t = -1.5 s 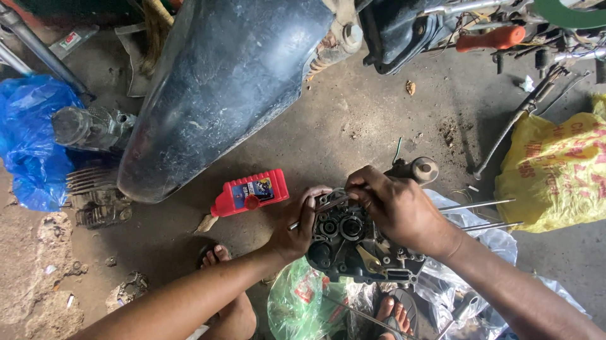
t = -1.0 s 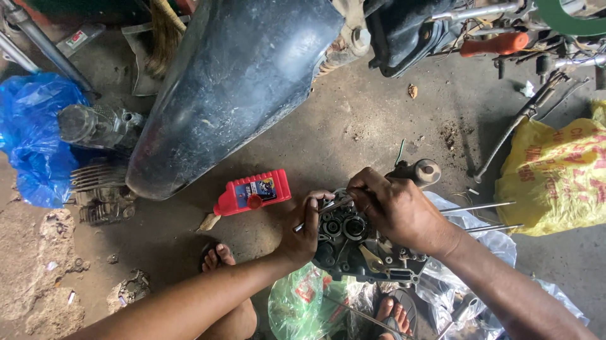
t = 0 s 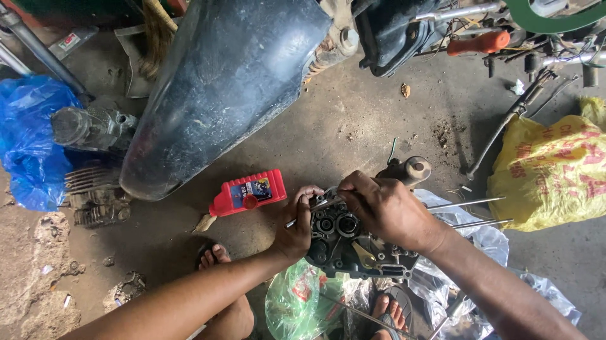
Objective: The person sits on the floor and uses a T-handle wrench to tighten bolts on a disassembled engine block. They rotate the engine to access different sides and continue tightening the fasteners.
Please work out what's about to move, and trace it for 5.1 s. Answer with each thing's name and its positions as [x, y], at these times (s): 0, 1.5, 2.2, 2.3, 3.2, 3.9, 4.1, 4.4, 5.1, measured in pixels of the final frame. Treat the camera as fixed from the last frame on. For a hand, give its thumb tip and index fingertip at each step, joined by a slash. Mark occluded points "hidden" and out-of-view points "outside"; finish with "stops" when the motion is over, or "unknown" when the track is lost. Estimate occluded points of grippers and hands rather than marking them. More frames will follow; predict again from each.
short dark T-handle wrench: [320, 206] [346, 173] [344, 173] [345, 173] [346, 175] [492, 165] [470, 200] [445, 242] [407, 305]
small red bottle cap: [250, 201] [250, 201] [250, 201] [250, 201] [250, 201] [254, 187] [256, 183] [247, 202] [269, 174]
left hand: [305, 198]/[318, 192] [328, 203]/[325, 215] [335, 197]/[338, 201] [335, 198]/[338, 200] [331, 200]/[335, 199] [306, 190]/[304, 193] [271, 180]/[270, 172] [249, 218]/[251, 191] [275, 188]/[278, 163]
right hand: [346, 200]/[346, 189] [349, 190]/[359, 186] [348, 189]/[359, 186] [348, 189]/[359, 186] [349, 190]/[359, 186] [476, 203]/[466, 188] unknown

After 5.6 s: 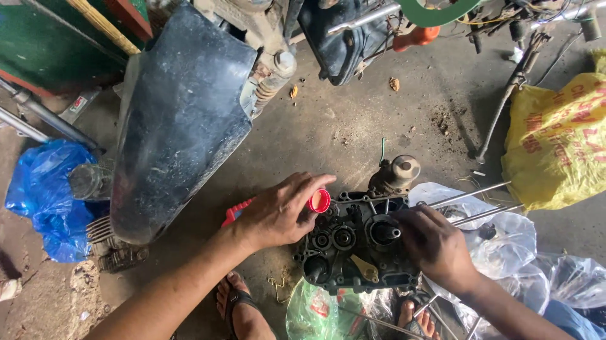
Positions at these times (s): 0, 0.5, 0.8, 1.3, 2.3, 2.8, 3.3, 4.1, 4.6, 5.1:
small red bottle cap: [319, 200] [332, 202] [336, 209] hidden hidden hidden hidden hidden hidden [290, 201]
left hand: [313, 212]/[330, 174] [320, 212]/[347, 178] [319, 204]/[352, 182] [335, 210]/[364, 188] [332, 210]/[366, 191] [336, 209]/[371, 189] [335, 208]/[367, 186] [323, 209]/[358, 189] [318, 213]/[356, 194] [291, 215]/[282, 178]
right hand: [406, 232]/[400, 214] [403, 230]/[399, 217] [402, 232]/[398, 217] [400, 234]/[397, 216] [399, 233]/[396, 215] [399, 236]/[397, 217] [399, 235]/[396, 217] [399, 236]/[397, 218] [399, 236]/[397, 218] [451, 248]/[447, 233]

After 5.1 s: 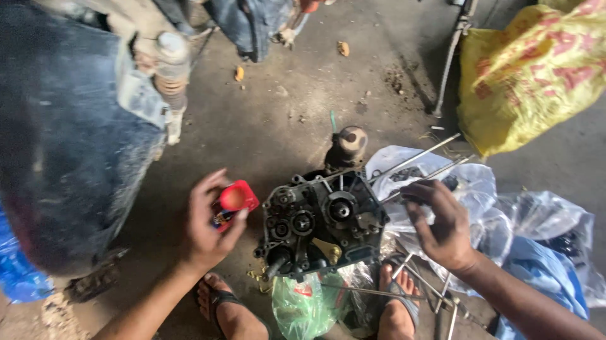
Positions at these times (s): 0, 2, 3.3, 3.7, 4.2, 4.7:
long steel T-handle wrench: [371, 292] [215, 335] [212, 193] [33, 211] [29, 323] [54, 254]
small red bottle cap: [232, 199] [262, 276] stops
left hand: [243, 211]/[222, 175] [185, 294]/[183, 271] [235, 181]/[219, 124] [208, 160]/[195, 114] unknown
right hand: [411, 209]/[404, 196] outside [270, 213]/[266, 185] [281, 263]/[283, 240] [170, 269]/[217, 224] [240, 224]/[240, 170]

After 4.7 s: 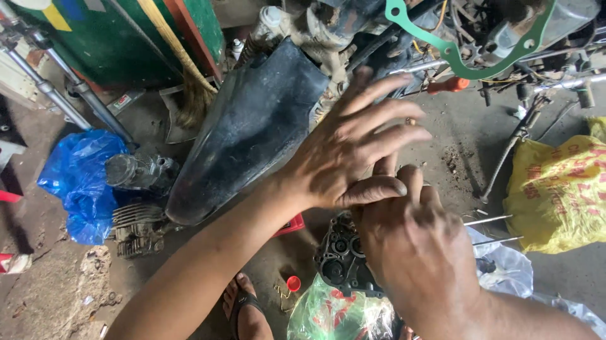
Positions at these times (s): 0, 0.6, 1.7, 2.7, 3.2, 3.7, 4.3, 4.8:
long steel T-handle wrench: [383, 170] [346, 153] [390, 202] [350, 176] [369, 183] [350, 154] [334, 175] [390, 167]
left hand: [405, 200]/[423, 134] [372, 165]/[343, 113] [425, 249]/[353, 168] [335, 119]/[353, 121] [304, 146]/[324, 149] [343, 88]/[355, 91] [336, 91]/[347, 115] [373, 135]/[397, 137]
right hand: [369, 209]/[387, 174] [363, 178]/[369, 136] [361, 187]/[369, 146] [390, 205]/[379, 157] [362, 185]/[397, 125] [358, 192]/[366, 174] [337, 236]/[357, 205] [423, 149]/[435, 128]

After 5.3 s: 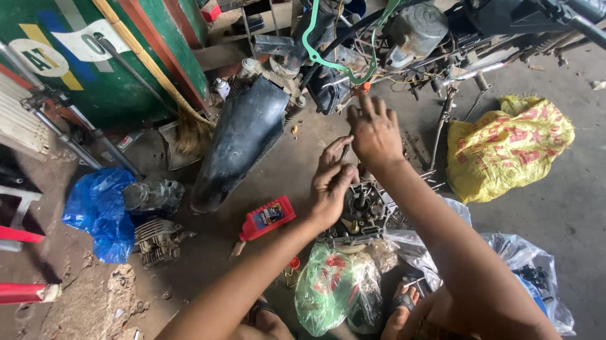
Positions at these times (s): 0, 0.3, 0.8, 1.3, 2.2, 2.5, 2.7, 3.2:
long steel T-handle wrench: [345, 154] [299, 167] [334, 159] [337, 151] [299, 154] [338, 164] [340, 157] [333, 149]
left hand: [341, 160]/[347, 170] [294, 106]/[304, 124] [313, 123]/[328, 144] [360, 170]/[357, 166] [282, 124]/[302, 110] [358, 171]/[371, 155] [352, 172]/[358, 152] [331, 158]/[333, 136]
right hand: [357, 126]/[354, 110] [311, 192]/[321, 185] [351, 162]/[361, 147] [341, 125]/[337, 105] [313, 174]/[322, 149] [326, 140]/[311, 108] [331, 144]/[323, 114] [338, 144]/[328, 105]

